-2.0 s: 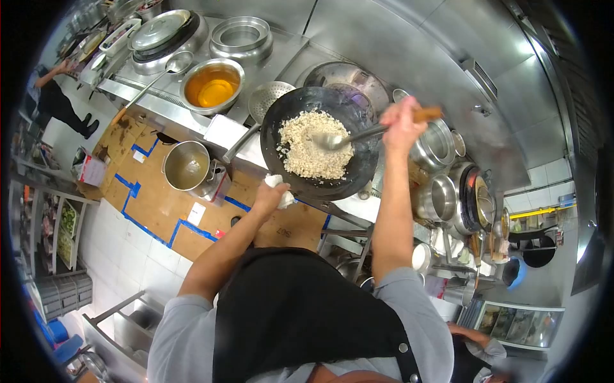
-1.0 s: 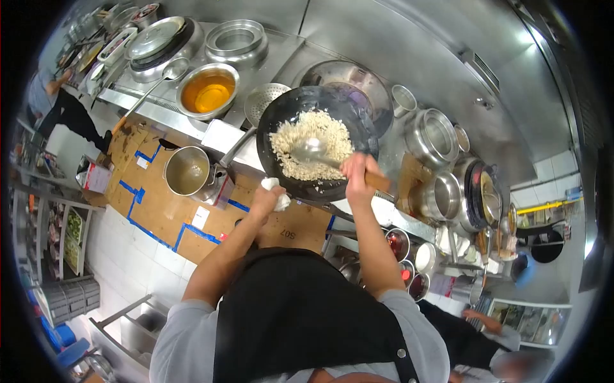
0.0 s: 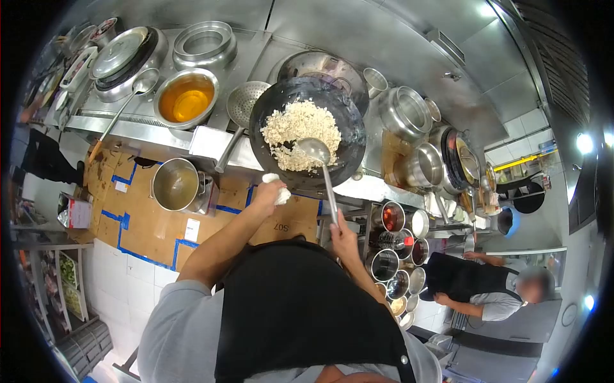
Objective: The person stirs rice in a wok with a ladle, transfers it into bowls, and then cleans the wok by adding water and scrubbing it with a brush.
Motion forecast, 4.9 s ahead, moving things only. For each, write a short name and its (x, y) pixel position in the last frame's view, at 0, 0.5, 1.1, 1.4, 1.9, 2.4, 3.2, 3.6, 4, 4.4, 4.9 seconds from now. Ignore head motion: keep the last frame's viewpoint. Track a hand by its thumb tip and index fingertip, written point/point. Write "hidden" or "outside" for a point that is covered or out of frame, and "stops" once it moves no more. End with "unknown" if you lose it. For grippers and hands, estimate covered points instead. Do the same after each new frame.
steel ladle with wooden handle: (330, 196) (330, 167) (339, 183) (339, 154) (342, 156) (327, 180) (317, 172) (342, 149) (308, 183) (303, 184) (323, 162)
right hand: (333, 227)/(341, 209) (333, 184)/(335, 168) (344, 206)/(346, 188) (342, 173)/(344, 157) (347, 175)/(348, 158) (330, 195)/(332, 178) (321, 188)/(323, 171) (346, 162)/(348, 148) (313, 200)/(314, 180) (306, 200)/(310, 182) (325, 176)/(327, 157)

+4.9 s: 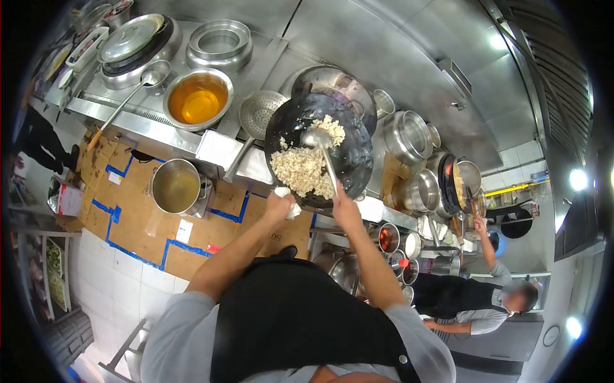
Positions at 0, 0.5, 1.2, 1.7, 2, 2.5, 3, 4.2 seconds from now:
black wok: (319, 150) (320, 150) (334, 141) (344, 110) (346, 104) (342, 106) (348, 96) (349, 97)
steel ladle with wooden handle: (335, 184) (355, 163) (357, 191) (374, 143) (359, 137) (375, 133) (387, 129) (406, 115)
white cloth: (289, 202) (288, 203) (300, 191) (313, 161) (310, 147) (307, 150) (317, 124) (321, 126)
left hand: (291, 197)/(291, 196) (292, 198)/(292, 194) (304, 185)/(303, 184) (320, 153)/(319, 151) (317, 144)/(314, 138) (314, 146)/(313, 143) (324, 120)/(321, 120) (328, 123)/(327, 123)
right hand: (335, 198)/(339, 179) (362, 179)/(359, 161) (364, 198)/(360, 182) (378, 159)/(378, 145) (360, 151)/(364, 139) (377, 146)/(380, 133) (386, 142)/(390, 132) (408, 122)/(408, 116)

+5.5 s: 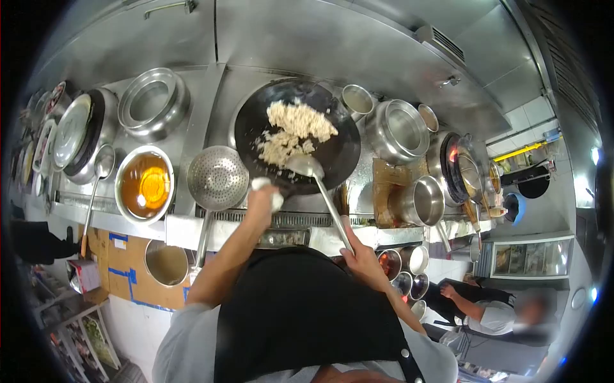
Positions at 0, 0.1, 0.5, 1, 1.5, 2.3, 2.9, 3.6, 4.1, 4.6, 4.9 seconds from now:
steel ladle with wooden handle: (335, 215) (335, 215) (334, 140) (322, 154) (301, 154) (329, 152) (327, 187) (321, 225) (352, 153) (320, 152) (332, 169)
white cloth: (269, 193) (272, 185) (273, 185) (273, 185) (271, 184) (267, 182) (264, 207) (261, 212) (271, 189) stops
left hand: (273, 188)/(274, 188) (275, 178)/(276, 178) (278, 178)/(276, 174) (277, 179)/(276, 175) (276, 178)/(273, 173) (273, 177)/(272, 173) (269, 203)/(268, 200) (269, 206)/(268, 202) (276, 183)/(276, 180) (277, 180)/(275, 176) (276, 180)/(274, 175)
right hand: (343, 248)/(348, 223) (343, 244)/(346, 218) (330, 148)/(338, 135) (324, 169)/(326, 147) (304, 168)/(307, 144) (331, 169)/(335, 147) (328, 204)/(336, 183) (334, 259)/(337, 231) (350, 175)/(360, 152) (322, 172)/(324, 150) (339, 191)/(338, 167)

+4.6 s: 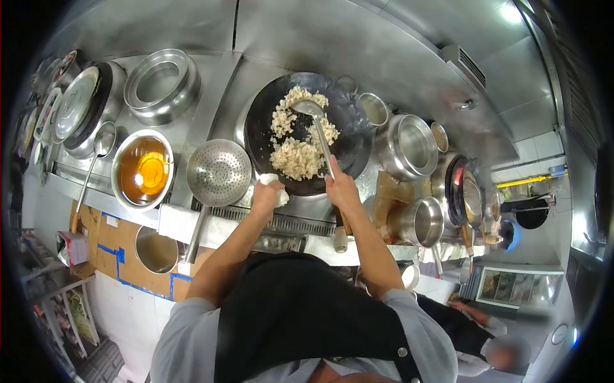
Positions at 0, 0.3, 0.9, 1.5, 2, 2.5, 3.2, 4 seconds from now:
black wok: (310, 134) (308, 132) (315, 133) (308, 138) (292, 159) (301, 154) (308, 133) (305, 148)
steel ladle with wooden handle: (329, 162) (339, 181) (335, 198) (354, 213) (327, 209) (350, 189) (328, 163) (322, 240)
white cloth: (275, 191) (275, 190) (274, 188) (275, 188) (249, 228) (257, 222) (274, 187) (272, 205)
left hand: (281, 185)/(279, 180) (280, 185)/(278, 180) (281, 184)/(281, 182) (280, 180)/(282, 182) (256, 223)/(258, 216) (264, 212)/(265, 205) (278, 182)/(279, 179) (277, 201)/(278, 199)
right hand: (329, 184)/(334, 161) (343, 206)/(346, 180) (341, 224)/(344, 199) (349, 233)/(361, 215) (322, 225)/(335, 203) (348, 217)/(360, 190) (327, 187)/(334, 164) (331, 275)/(334, 248)

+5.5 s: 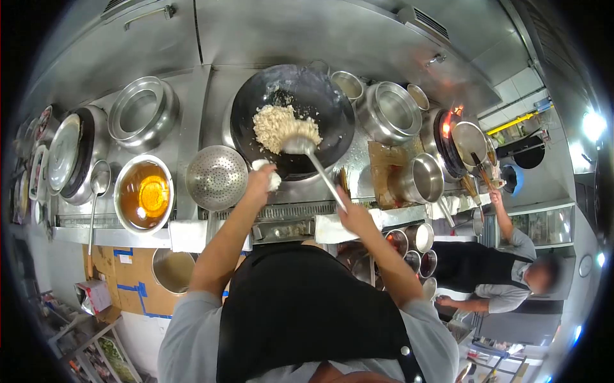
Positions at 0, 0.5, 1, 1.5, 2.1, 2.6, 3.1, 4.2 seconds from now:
black wok: (293, 123) (292, 121) (292, 121) (291, 123) (290, 123) (292, 123) (289, 132) (286, 138)
steel ladle with wooden handle: (333, 191) (316, 162) (322, 130) (319, 182) (320, 167) (325, 161) (327, 212) (337, 167)
white cloth: (268, 174) (243, 242) (251, 217) (272, 178) (267, 175) (267, 176) (269, 188) (269, 218)
left hand: (272, 165)/(274, 167) (249, 236)/(249, 233) (256, 211)/(259, 209) (279, 171)/(279, 172) (273, 168)/(274, 172) (272, 162)/(273, 168) (273, 182)/(273, 180) (275, 207)/(274, 202)
right hand: (339, 211)/(340, 189) (317, 178)/(324, 156) (317, 135)/(324, 121) (328, 199)/(328, 178) (324, 193)/(328, 170) (328, 177)/(331, 157) (337, 233)/(336, 209) (346, 190)/(349, 167)

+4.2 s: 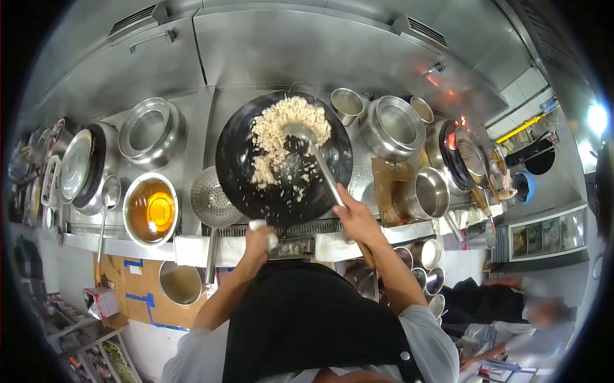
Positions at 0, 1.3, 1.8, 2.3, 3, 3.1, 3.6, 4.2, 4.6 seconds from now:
black wok: (284, 158) (286, 168) (287, 158) (289, 143) stops
steel ladle with wooden handle: (332, 186) (327, 198) (317, 210) (348, 172) (318, 178) (316, 181) (320, 189) (320, 189) (325, 197)
white cloth: (265, 236) (266, 250) (257, 227) (244, 221) (240, 230) (240, 227) (229, 264) (227, 241) (259, 202)
left hand: (271, 225)/(270, 220) (273, 239)/(274, 237) (264, 222)/(264, 218) (249, 214)/(251, 211) (243, 221)/(247, 220) (242, 219)/(245, 217) (230, 255)/(231, 254) (229, 231)/(233, 230) (253, 182)/(265, 193)
right hand: (338, 208)/(341, 185) (339, 228)/(339, 203) (324, 245)/(328, 221) (343, 186)/(351, 170) (319, 192)/(322, 173) (320, 184)/(320, 172) (262, 157)/(265, 156) (330, 139)/(327, 138) (327, 221)/(334, 199)

